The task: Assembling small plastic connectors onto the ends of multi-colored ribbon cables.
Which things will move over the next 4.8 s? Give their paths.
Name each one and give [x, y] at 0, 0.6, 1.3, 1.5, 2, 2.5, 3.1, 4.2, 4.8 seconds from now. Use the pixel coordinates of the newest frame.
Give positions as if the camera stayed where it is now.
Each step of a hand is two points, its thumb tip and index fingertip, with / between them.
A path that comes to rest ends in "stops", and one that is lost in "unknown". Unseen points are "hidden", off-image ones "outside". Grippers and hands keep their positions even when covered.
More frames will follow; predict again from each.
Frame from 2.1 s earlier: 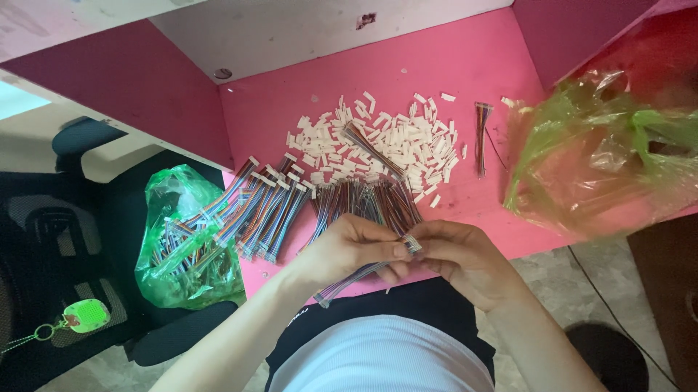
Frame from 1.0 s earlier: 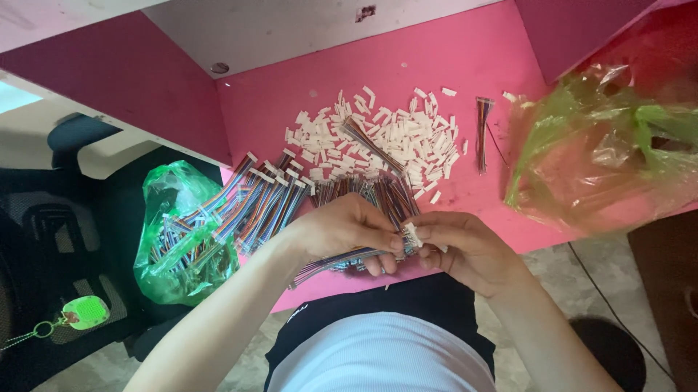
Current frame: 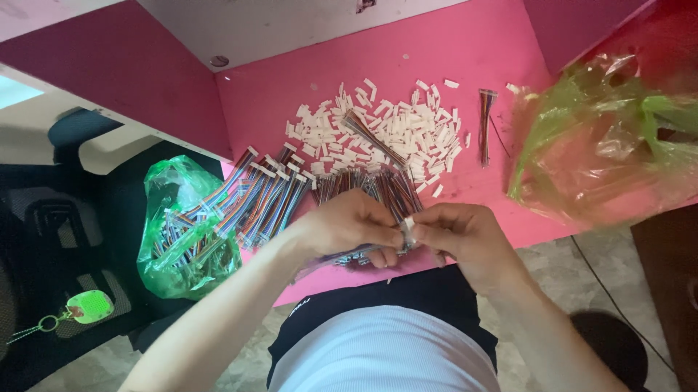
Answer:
multi-colored ribbon cable: [347, 254] [349, 255] [367, 229] [360, 229] [278, 204] [272, 224] stops
multi-colored ribbon cable: hidden hidden hidden hidden hidden [398, 199] [384, 194] [375, 248] [368, 249]
small white plastic connector: [410, 225] [403, 229] [402, 219] [394, 217] [349, 210] [303, 202] stops
left hand: [398, 241]/[396, 249] [393, 239]/[390, 254] [392, 231]/[387, 229] [389, 227]/[382, 241] [300, 188]/[291, 176] [398, 214]/[410, 218] [383, 173]/[399, 179] [406, 220]/[413, 222] [402, 217]/[410, 220]
right hand: [415, 237]/[407, 231] [408, 235]/[403, 227] [407, 223]/[402, 216] [407, 221]/[401, 217] [396, 254]/[410, 250] [427, 230]/[418, 243] [405, 241]/[398, 249] [421, 189]/[408, 207] [434, 187]/[415, 218]

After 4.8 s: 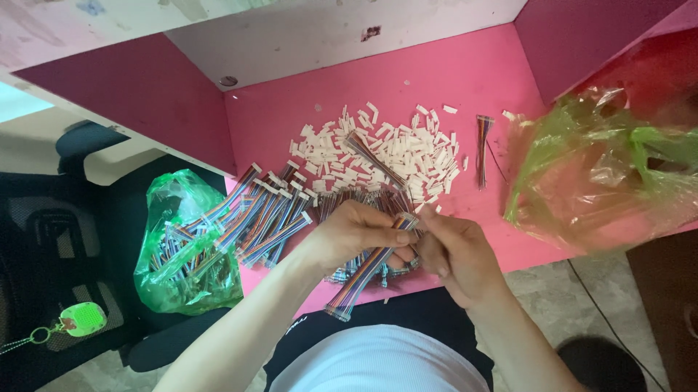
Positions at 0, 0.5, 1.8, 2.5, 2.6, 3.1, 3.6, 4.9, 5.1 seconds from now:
multi-colored ribbon cable: [370, 266] [362, 260] [353, 274] [354, 272] [352, 272] [353, 271] [350, 273] [365, 250] [373, 246]
small white plastic connector: hidden [438, 251] [418, 253] [421, 249] [419, 249] [420, 250] [412, 245] stops
left hand: [404, 236]/[412, 238] [396, 226]/[402, 234] [399, 261]/[403, 271] [403, 259]/[403, 268] [403, 259]/[402, 269] [403, 259]/[403, 268] [402, 259]/[403, 268] [404, 244]/[398, 257] [401, 251]/[391, 256]
right hand: [435, 207]/[416, 237] [444, 219]/[418, 210] [434, 250]/[416, 245] [434, 244]/[416, 237] [434, 244]/[415, 238] [434, 248]/[415, 239] [421, 250]/[410, 238] [420, 240]/[413, 235] [421, 243]/[414, 238]

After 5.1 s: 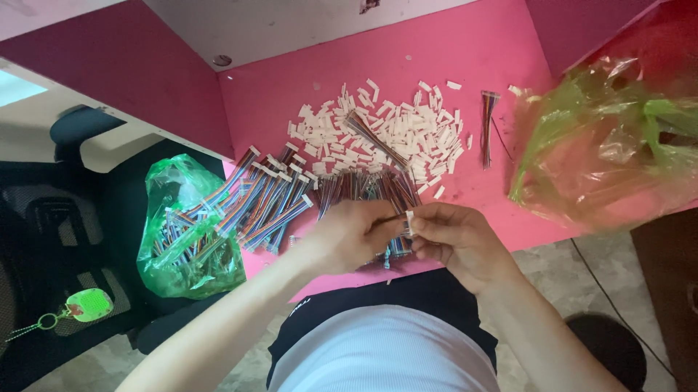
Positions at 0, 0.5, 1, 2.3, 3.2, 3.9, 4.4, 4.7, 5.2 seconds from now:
multi-colored ribbon cable: [377, 139] [377, 139] [377, 139] [377, 139] [374, 130] [363, 124] [371, 132] [363, 137] [342, 151]
handful of white plastic connectors: hidden hidden hidden hidden [444, 72] [422, 89] [385, 172] [381, 181] [386, 189]
left hand: [401, 230]/[391, 236] [401, 226]/[394, 224] [393, 230]/[381, 234] [324, 183]/[313, 168] [346, 105]/[351, 84] [363, 145]/[369, 145] [356, 162]/[343, 135] [344, 167]/[353, 166] [346, 162]/[356, 159]
right hand: [422, 222]/[415, 217] [416, 222]/[410, 219] [419, 217]/[410, 210] [414, 114]/[420, 86] [445, 33]/[432, 50] [404, 56]/[400, 62] [363, 150]/[361, 162] [353, 182]/[359, 194] [357, 197]/[359, 204]

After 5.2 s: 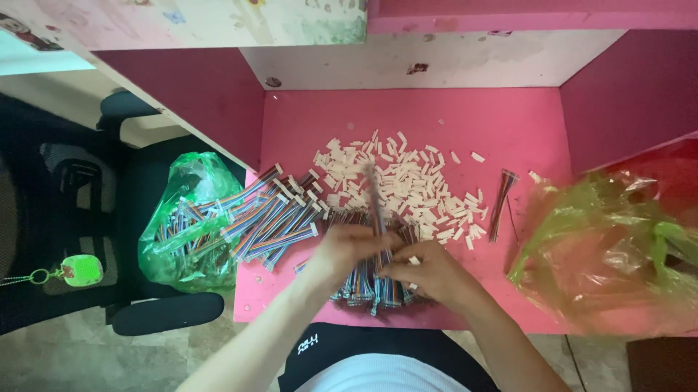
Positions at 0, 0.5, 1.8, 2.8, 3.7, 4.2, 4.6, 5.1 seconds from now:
multi-colored ribbon cable: [377, 216] [371, 288] [362, 290] [361, 283] [356, 273] [350, 270] [347, 267] [346, 265]
handful of white plastic connectors: [414, 273] [431, 262] [422, 264] [426, 257] [431, 262] [439, 261] [440, 261] [445, 263]
small white plastic connector: hidden hidden hidden hidden [397, 237] [406, 245] stops
left hand: [388, 242]/[396, 239] [404, 253]/[402, 260] [394, 258]/[399, 261] [391, 256]/[400, 259] [398, 252]/[405, 259] [396, 255]/[398, 263] stops
right hand: [387, 273]/[386, 278] [414, 226]/[413, 249] [404, 238]/[396, 245] [412, 237]/[400, 229] [416, 239]/[401, 236] [418, 243]/[406, 240] stops

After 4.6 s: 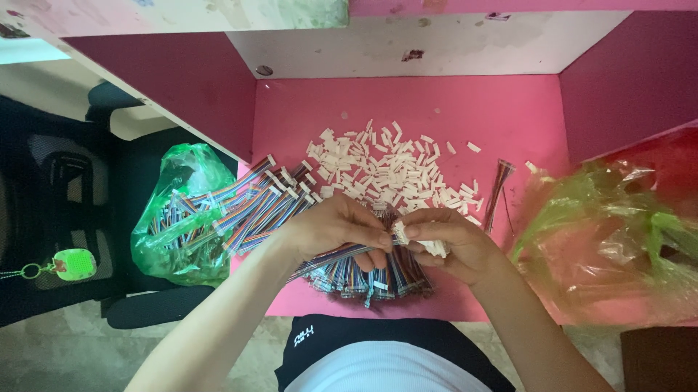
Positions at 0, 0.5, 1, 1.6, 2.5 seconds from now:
multi-colored ribbon cable: [339, 254] [338, 252] [334, 254] [327, 267] [324, 267]
handful of white plastic connectors: [434, 247] [439, 249] [434, 248] [428, 254] [404, 243]
small white plastic connector: [400, 232] [402, 231] [395, 233] [386, 243] [374, 243]
left hand: [388, 239]/[390, 247] [387, 238]/[388, 246] [382, 245]/[378, 252] [376, 252]/[377, 259] [367, 256]/[365, 268]
right hand: [414, 231]/[403, 225] [411, 231]/[402, 223] [407, 232]/[396, 227] [398, 242]/[390, 237] [376, 250]/[374, 244]

